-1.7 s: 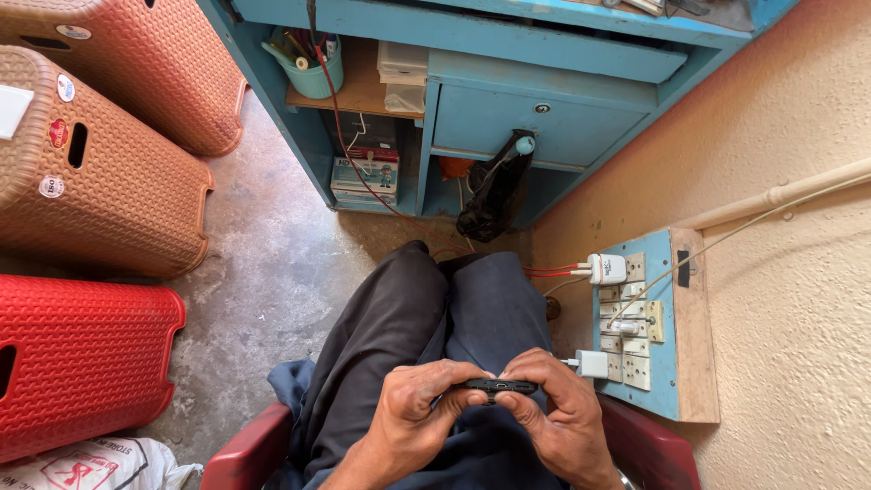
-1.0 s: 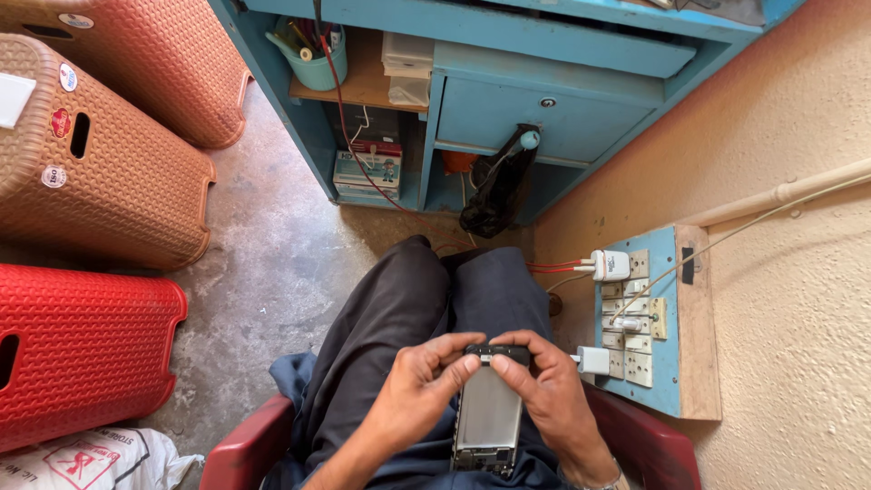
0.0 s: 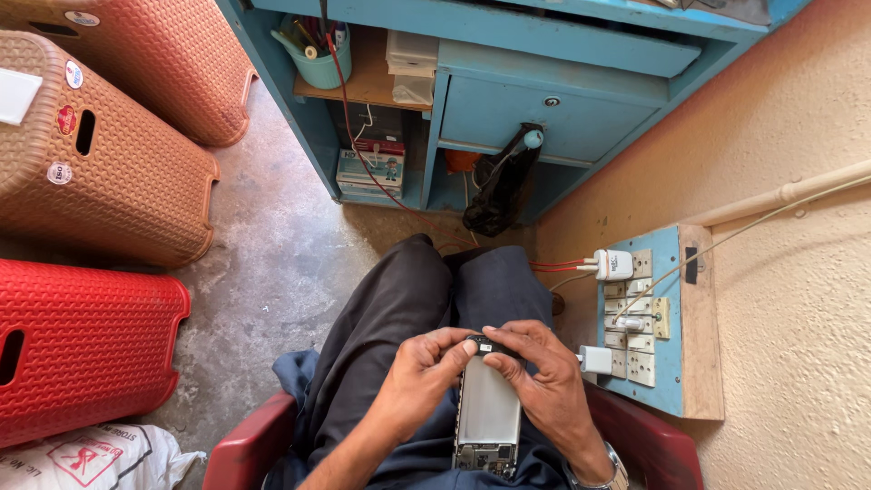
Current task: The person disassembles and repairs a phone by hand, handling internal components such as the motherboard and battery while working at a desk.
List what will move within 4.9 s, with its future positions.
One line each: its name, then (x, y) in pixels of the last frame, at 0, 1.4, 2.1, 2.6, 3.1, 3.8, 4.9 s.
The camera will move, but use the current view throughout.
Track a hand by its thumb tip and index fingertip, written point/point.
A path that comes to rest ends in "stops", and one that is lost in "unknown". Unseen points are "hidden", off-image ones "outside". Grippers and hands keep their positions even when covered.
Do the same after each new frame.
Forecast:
opened phone chassis: (489, 406) (487, 408) (486, 409) (486, 407) (486, 408) (489, 409) (453, 372)
small black phone speaker module: (493, 346) (501, 332) (492, 345) (507, 339) (503, 343) (523, 334) (493, 337)
left hand: (472, 344)/(486, 342) (463, 351)/(478, 331) (460, 351)/(478, 331) (462, 349)/(478, 329) (463, 345)/(481, 330) (473, 364)/(483, 333) (475, 323)/(490, 305)
right hand: (487, 364)/(486, 331) (522, 326)/(495, 332) (486, 361)/(484, 335) (499, 353)/(496, 327) (494, 359)/(495, 332) (513, 345)/(518, 322) (493, 329)/(495, 316)

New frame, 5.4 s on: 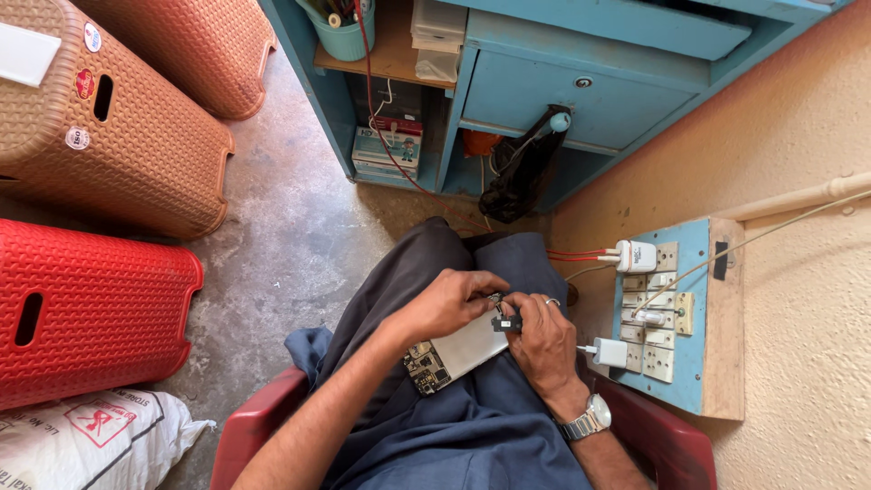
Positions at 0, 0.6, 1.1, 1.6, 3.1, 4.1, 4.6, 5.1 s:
small black phone speaker module: (508, 323) (523, 320) (531, 312) (528, 314) (528, 319) (519, 327) (546, 322) (541, 330)
left hand: (493, 304)/(504, 286) (494, 300)/(493, 295) (488, 308)/(489, 303) (488, 315)/(488, 308) (493, 325)/(489, 319) (488, 308)/(484, 300) (489, 314)/(490, 306) (490, 313)/(491, 308)
right hand: (502, 306)/(513, 303) (513, 302)/(519, 292) (507, 304)/(510, 299) (508, 310)/(508, 300) (508, 316)/(509, 304) (501, 323)/(504, 315) (516, 316)/(516, 308) (510, 324)/(504, 324)

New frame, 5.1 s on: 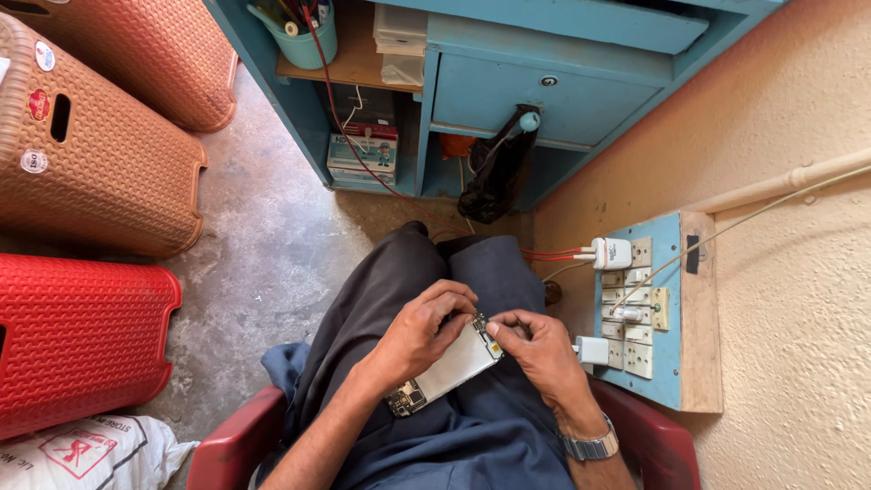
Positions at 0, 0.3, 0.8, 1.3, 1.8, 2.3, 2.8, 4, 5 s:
opened phone chassis: (446, 367) (452, 366) (459, 367) (464, 373) (463, 376) (464, 375) (469, 374) (455, 385) (448, 387)
small black phone speaker module: (523, 331) (516, 325) (518, 327) (511, 331) (506, 336) (510, 339) stops
left hand: (469, 318)/(469, 313) (466, 320)/(467, 313) (470, 324)/(470, 315) (473, 332)/(470, 324) (473, 337)/(468, 329) (469, 340)/(464, 332) (476, 344)/(468, 337) (465, 341)/(463, 338) (459, 359)/(462, 338)
right hand: (492, 326)/(486, 327) (488, 324)/(481, 320) (484, 327)/(481, 321) (482, 331)/(484, 332) (482, 335)/(485, 333) (481, 341)/(482, 337) (484, 342)/(487, 338) (475, 346)/(477, 342) (481, 344)/(480, 344)

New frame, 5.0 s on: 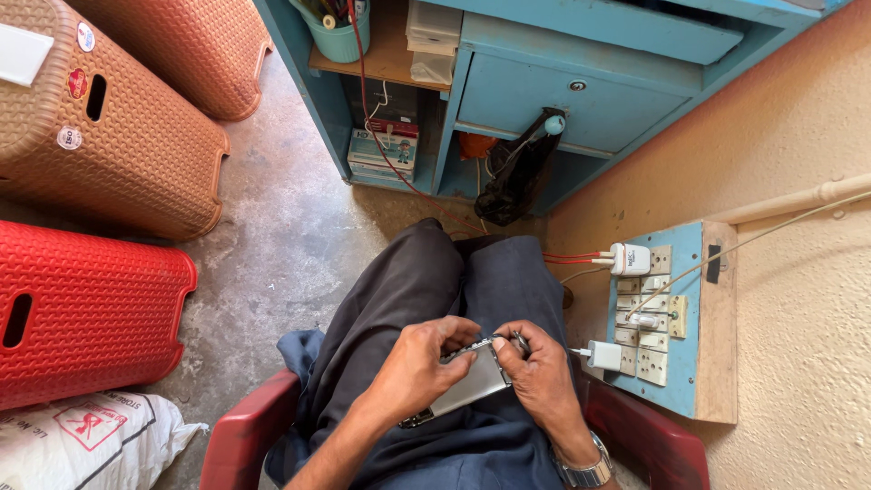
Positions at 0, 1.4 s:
opened phone chassis: (460, 382) (472, 354)
small black phone speaker module: (521, 344) (547, 332)
left hand: (475, 354)/(478, 334) (505, 339)/(508, 324)
right hand: (495, 343)/(493, 343) (520, 329)/(519, 332)

